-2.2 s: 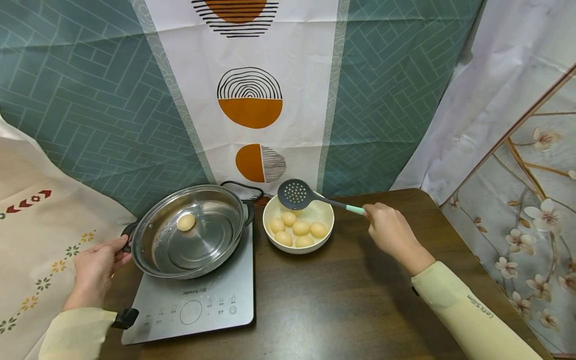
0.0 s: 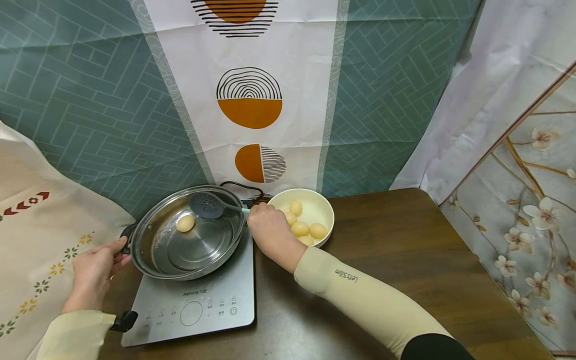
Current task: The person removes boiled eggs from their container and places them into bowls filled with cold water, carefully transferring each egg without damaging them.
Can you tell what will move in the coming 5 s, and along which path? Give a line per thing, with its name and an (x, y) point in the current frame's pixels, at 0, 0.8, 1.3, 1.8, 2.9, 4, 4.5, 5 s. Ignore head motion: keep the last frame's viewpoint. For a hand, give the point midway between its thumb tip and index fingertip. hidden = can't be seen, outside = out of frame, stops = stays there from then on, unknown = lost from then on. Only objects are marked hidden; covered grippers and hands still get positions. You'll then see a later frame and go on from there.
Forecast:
gray slotted spoon with mint handle: (225, 206) (206, 223) (204, 239) (205, 250) (210, 236) (230, 216) (244, 209) (266, 200)
boiled egg: (185, 223) (172, 244) (174, 262) (175, 268) (176, 248) (197, 222) (210, 214) (233, 202)
right hand: (255, 214) (247, 228) (250, 243) (256, 254) (263, 237) (280, 223) (294, 219) (314, 212)

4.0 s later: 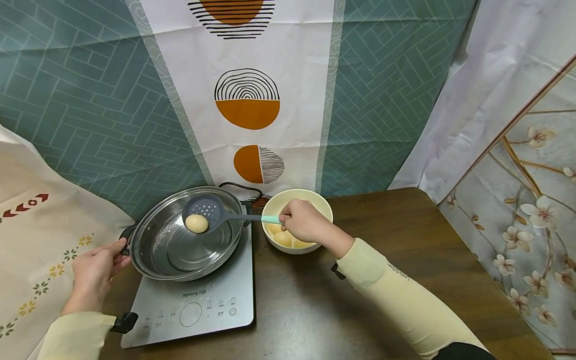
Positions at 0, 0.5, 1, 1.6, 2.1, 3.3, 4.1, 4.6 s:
gray slotted spoon with mint handle: (229, 216) (242, 209) (264, 201) (290, 193) (308, 197) (324, 210) (325, 207) (324, 205)
boiled egg: (196, 223) (209, 214) (231, 202) (260, 192) (280, 196) (299, 214) stops
right hand: (278, 223) (292, 219) (312, 212) (340, 210) (356, 215) (371, 225) (370, 222) (373, 222)

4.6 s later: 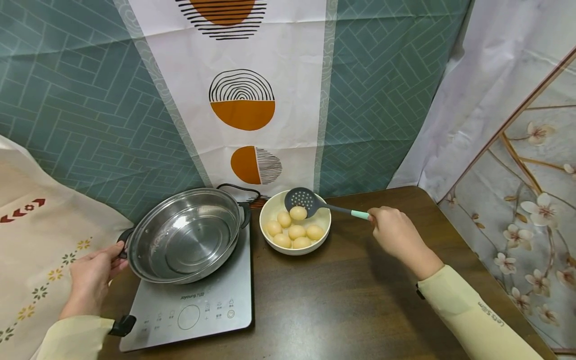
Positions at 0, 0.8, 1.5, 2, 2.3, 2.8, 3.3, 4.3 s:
gray slotted spoon with mint handle: (321, 205) (320, 196) (322, 198) (314, 198) (317, 197) (344, 190) (371, 200) (377, 209)
right hand: (371, 222) (370, 214) (372, 216) (368, 210) (372, 216) (392, 223) (410, 238) (403, 247)

